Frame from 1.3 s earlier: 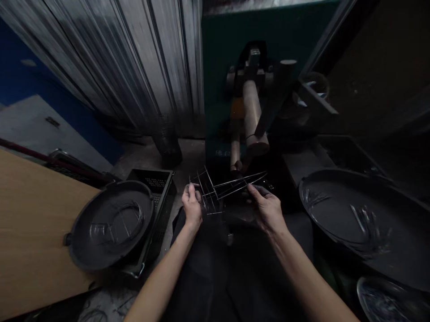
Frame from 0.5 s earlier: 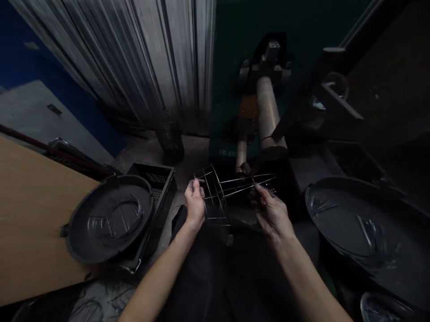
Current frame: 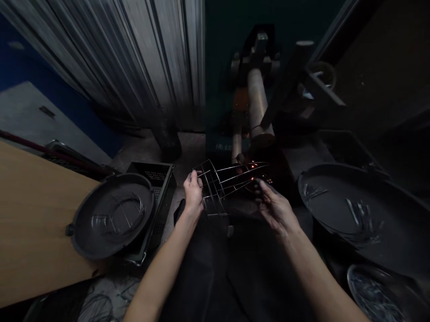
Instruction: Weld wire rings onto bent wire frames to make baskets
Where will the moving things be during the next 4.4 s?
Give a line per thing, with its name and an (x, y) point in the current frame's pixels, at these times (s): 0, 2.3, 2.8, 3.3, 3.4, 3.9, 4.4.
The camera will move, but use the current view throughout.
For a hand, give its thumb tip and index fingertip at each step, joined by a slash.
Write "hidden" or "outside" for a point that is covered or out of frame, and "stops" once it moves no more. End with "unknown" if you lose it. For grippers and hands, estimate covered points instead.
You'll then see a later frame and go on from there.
round wire basket frame: hidden (111, 228) (108, 227) (159, 194) (212, 211) (256, 242) (286, 252)
left hand: (195, 169)/(200, 173) (128, 235)/(126, 230) (117, 230)/(115, 225) (128, 197)/(141, 193) (190, 204)/(193, 202) (245, 214)/(245, 209) (273, 230)/(280, 226)

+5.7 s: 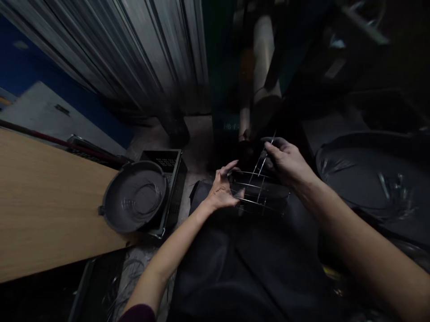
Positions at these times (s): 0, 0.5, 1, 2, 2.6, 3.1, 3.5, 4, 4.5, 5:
round wire basket frame: (258, 192) (250, 161) (249, 154) (252, 160) (252, 160) (252, 160) (252, 160) (251, 163) (244, 161) (241, 158)
bent wire handle: (265, 156) (256, 139) (256, 140) hidden hidden hidden hidden hidden hidden hidden
bent wire handle: hidden hidden hidden hidden hidden outside (346, 150) (271, 129) (254, 134) (253, 139)
left hand: (244, 192)/(234, 164) (240, 167)/(228, 139) (239, 158)/(227, 127) (200, 179)/(189, 166) (325, 225)/(334, 220) (381, 214)/(380, 201) (335, 183)/(337, 190) (237, 160)/(231, 127) (227, 153)/(216, 129) (228, 150)/(216, 124)
right hand: (260, 143)/(263, 143) (250, 116)/(258, 123) (248, 112)/(259, 118) unknown

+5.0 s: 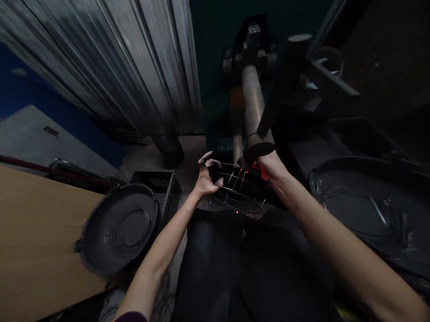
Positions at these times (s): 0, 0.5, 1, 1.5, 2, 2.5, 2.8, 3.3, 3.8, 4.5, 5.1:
round wire basket frame: (239, 188) (257, 227) (243, 271) (251, 272) (251, 269) (252, 256) (252, 220) (248, 191) (249, 190) (245, 191) (238, 188)
bent wire handle: (250, 170) (289, 187) (260, 214) (258, 198) (258, 213) (254, 207) (260, 174) (263, 166) hidden hidden hidden
left hand: (226, 180)/(212, 155) (245, 261)/(266, 258) (276, 260)/(279, 244) (262, 214)/(268, 222) (238, 276)/(244, 247) (229, 254)/(232, 221) (231, 217)/(229, 193) (233, 192)/(230, 171) (230, 185)/(229, 160) (227, 184)/(215, 159) (223, 180)/(209, 156)
right hand: (247, 141)/(253, 146) (277, 185)/(284, 188) (261, 199)/(254, 197) (261, 197)/(256, 180) (247, 233)/(248, 234) (243, 221)/(249, 219) (247, 182)/(254, 181) (249, 159)/(256, 161) (246, 156)/(254, 157) (250, 154)/(262, 158) (244, 150)/(252, 153)

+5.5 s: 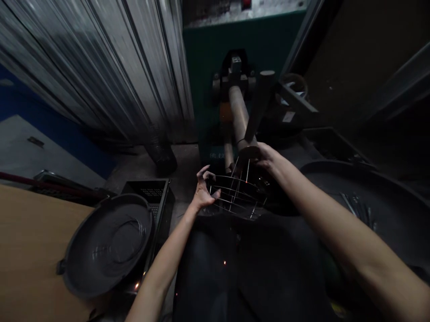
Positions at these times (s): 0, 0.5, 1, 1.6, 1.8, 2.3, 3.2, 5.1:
round wire basket frame: (236, 195) (248, 213) (261, 303) (267, 313) (276, 315) (275, 301) (261, 295) (217, 207)
left hand: (222, 190)/(208, 166) (246, 205)/(248, 212) (239, 199)/(237, 211) (231, 197)/(232, 194) (233, 189)/(233, 188) (230, 178)/(229, 179) (225, 177)/(224, 179) (198, 198)/(202, 202)
right hand: (244, 142)/(252, 146) (235, 231)/(229, 234) (278, 213)/(269, 209) (258, 201)/(243, 187) (262, 191)/(246, 178) (257, 181)/(246, 173) (250, 176)/(249, 177) (357, 249)/(350, 249)

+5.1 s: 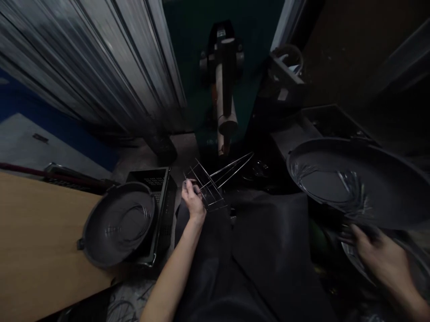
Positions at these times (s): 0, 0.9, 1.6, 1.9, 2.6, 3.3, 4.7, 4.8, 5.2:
round wire basket frame: (206, 186) (200, 180) (195, 178) (195, 178) (196, 178) (191, 181) (197, 186) (197, 186) (195, 181)
left hand: (187, 178)/(193, 183) (183, 175)/(189, 180) (179, 171)/(187, 175) (179, 168)/(186, 173) (179, 167)/(185, 170) (201, 204)/(202, 205) (180, 180)/(185, 184) (179, 180)/(185, 184) (180, 176)/(187, 180)
right hand: (334, 214)/(329, 215) (258, 181)/(259, 183) (226, 162)/(231, 165) (225, 161)/(232, 163) (233, 167)/(238, 169) (204, 174)/(207, 175) unknown

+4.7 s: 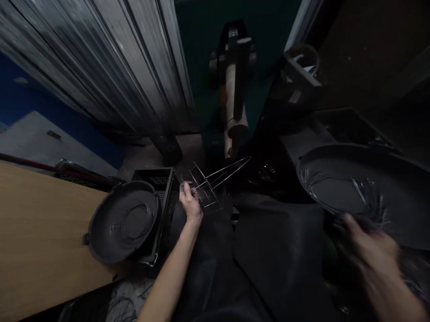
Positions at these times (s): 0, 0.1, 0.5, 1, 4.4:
left hand: (186, 182)/(191, 186) (185, 182)/(191, 186) (186, 178)/(193, 182) (188, 173)/(196, 177) (218, 209)/(220, 208)

